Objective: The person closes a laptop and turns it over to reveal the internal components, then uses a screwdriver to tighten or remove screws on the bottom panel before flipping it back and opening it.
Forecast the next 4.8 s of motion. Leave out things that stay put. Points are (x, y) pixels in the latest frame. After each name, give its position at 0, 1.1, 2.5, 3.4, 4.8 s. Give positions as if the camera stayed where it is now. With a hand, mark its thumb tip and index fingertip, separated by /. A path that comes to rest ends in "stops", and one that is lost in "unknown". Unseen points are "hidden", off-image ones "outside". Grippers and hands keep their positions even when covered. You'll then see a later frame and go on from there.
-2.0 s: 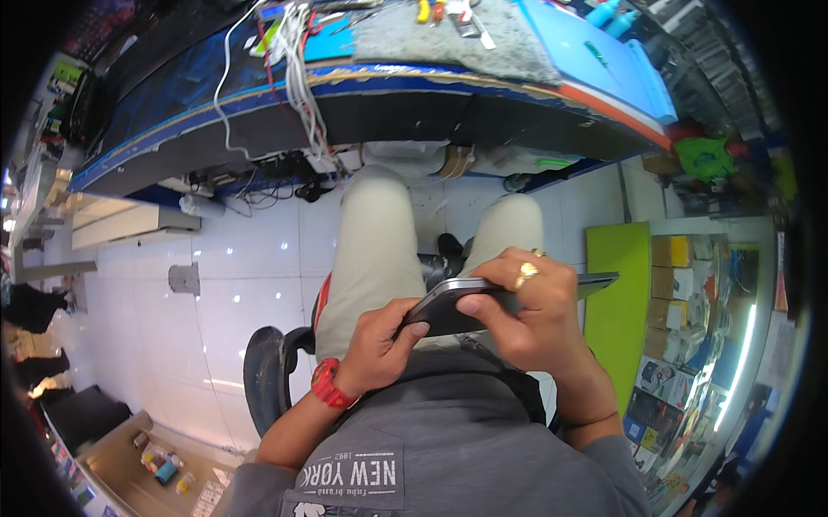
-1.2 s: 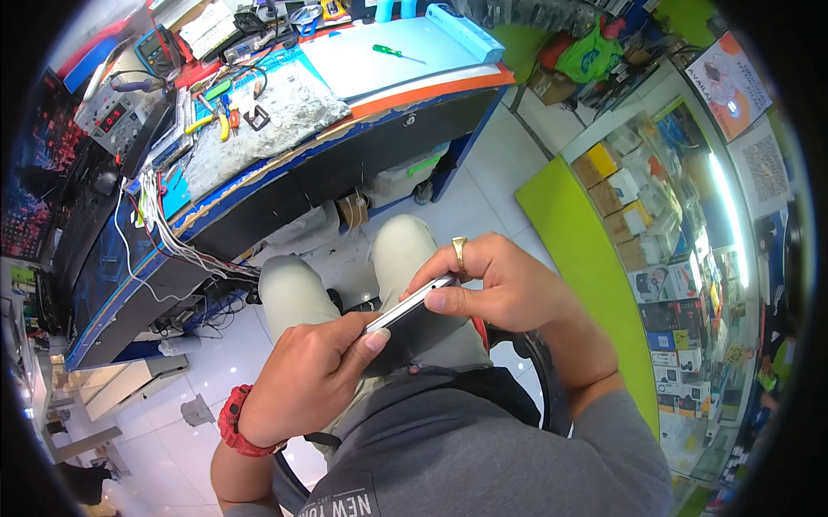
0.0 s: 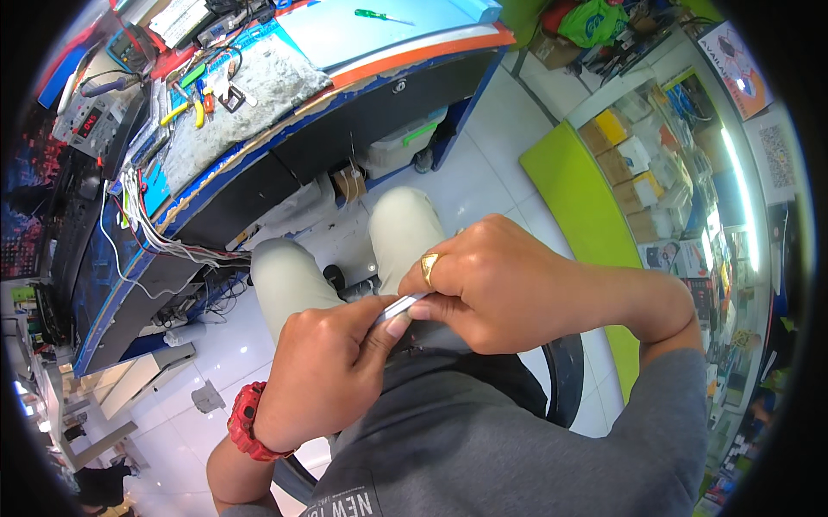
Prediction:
gray laptop: (406, 317) (368, 344) (402, 305) (377, 332) (313, 398)
left hand: (403, 329)/(403, 312) (351, 370)/(343, 332) (388, 342)/(383, 331) (336, 368)/(318, 351) (317, 401)/(307, 385)
right hand: (425, 313)/(437, 305) (433, 326)/(444, 297) (413, 316)/(408, 288) (441, 296)/(447, 233) (359, 386)/(344, 372)

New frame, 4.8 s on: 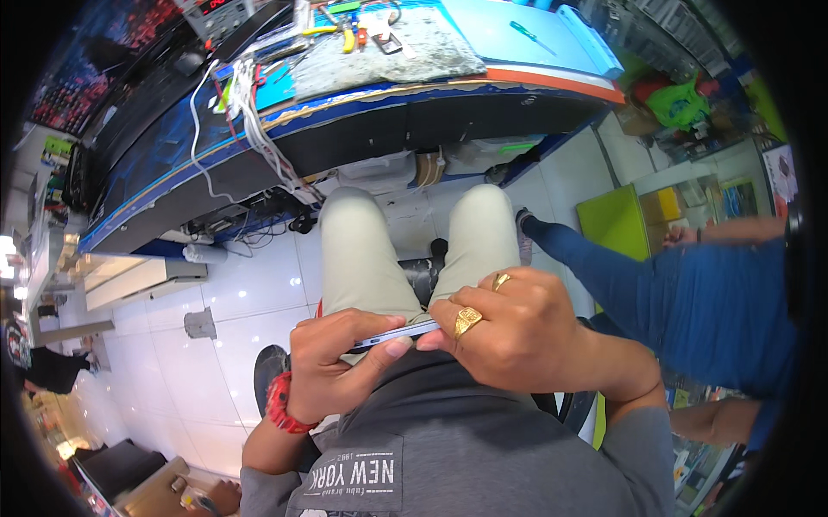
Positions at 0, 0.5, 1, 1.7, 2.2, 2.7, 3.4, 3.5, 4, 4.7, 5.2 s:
gray laptop: (401, 336) (470, 302) (412, 277) (427, 309) (427, 316) (425, 312) (426, 314) (430, 316) (437, 321) (432, 318) (437, 312)
left hand: (402, 342)/(397, 322) (408, 318)/(405, 299) (356, 270)/(345, 253) (343, 322)/(339, 296) (352, 318)/(323, 281) (347, 307)/(308, 268) (343, 313)/(330, 295) (336, 314)/(330, 305) (307, 309)/(318, 317) (425, 350)/(422, 344) (422, 369)/(415, 372)
right hand: (453, 335)/(452, 315) (515, 284)/(509, 264) (468, 303)/(470, 289) (501, 331)/(513, 315) (461, 332)/(478, 332) (462, 323)/(475, 321) (470, 337)/(473, 326) (459, 343)/(465, 330) (491, 355)/(502, 337) (461, 341)/(479, 331) (452, 260)/(476, 261)

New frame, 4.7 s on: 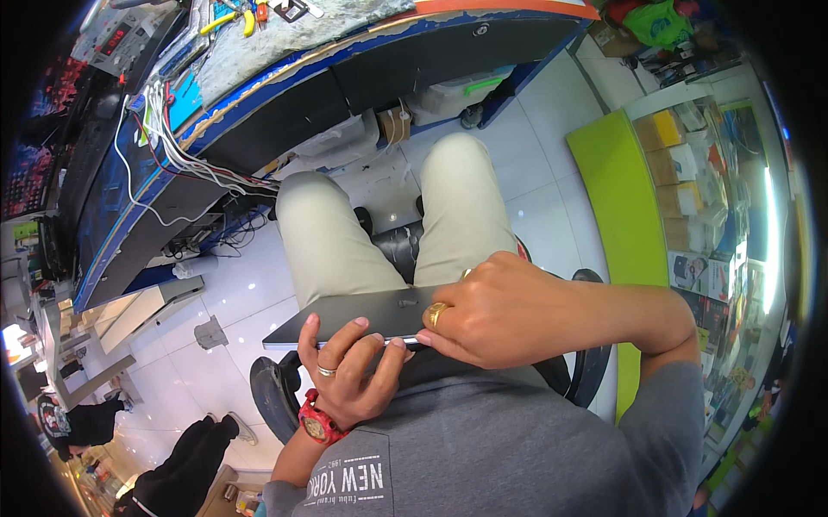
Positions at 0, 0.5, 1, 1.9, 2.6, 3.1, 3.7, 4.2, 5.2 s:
gray laptop: (401, 314) (406, 306) (404, 284) (406, 284) (419, 246) (404, 233) (401, 252) (402, 248) (397, 237)
left hand: (402, 347)/(396, 344) (403, 367)/(394, 374) (414, 380)/(395, 379) (411, 373)/(394, 369) (392, 286)/(377, 273) (381, 169)/(376, 164) (373, 197)/(367, 191) (381, 208)/(370, 198) (380, 200)/(366, 191)
right hand: (436, 339)/(458, 322) (412, 244)/(445, 237) (409, 159)/(423, 159) (426, 289)/(426, 284) (491, 293)/(486, 259) (434, 177)/(438, 155) (419, 193)/(415, 174) outside outside

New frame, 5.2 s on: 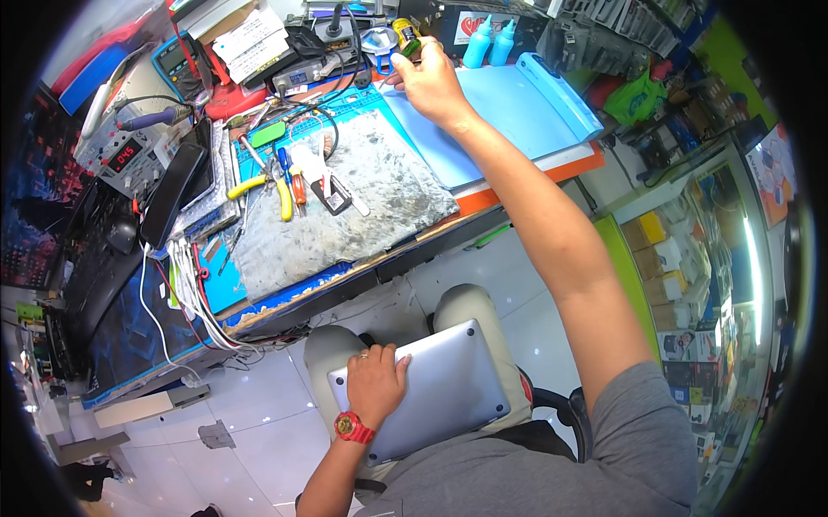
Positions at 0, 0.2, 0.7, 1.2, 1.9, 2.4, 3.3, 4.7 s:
green-handled screwdriver: (402, 57) (401, 60) (395, 63) (398, 63) (474, 372) (448, 390) (443, 389) (459, 355)
left hand: (408, 360)/(393, 351) (408, 360)/(393, 350) (408, 360)/(394, 350) (408, 359)/(395, 350) (410, 381)/(402, 363) (423, 401)/(412, 390) (419, 396)/(412, 393) (428, 398)/(416, 374)
right hand: (390, 55)/(401, 49) (388, 55)/(399, 52) (384, 63)/(393, 62) (385, 61)/(394, 57) (469, 361)/(475, 338) (442, 384)/(446, 372) (435, 384)/(443, 371) (453, 350)/(459, 325)

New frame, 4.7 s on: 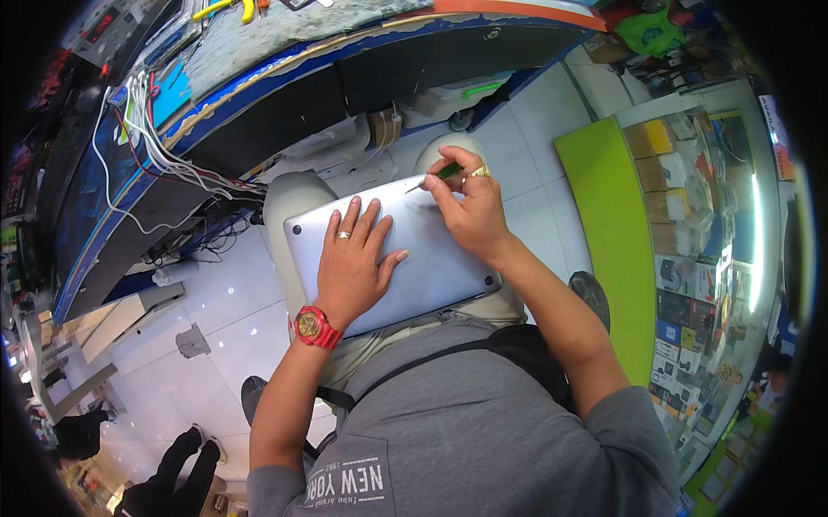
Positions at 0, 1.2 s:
green-handled screwdriver: (435, 177) (419, 168)
right hand: (429, 182)/(436, 151) (415, 171)/(409, 137)

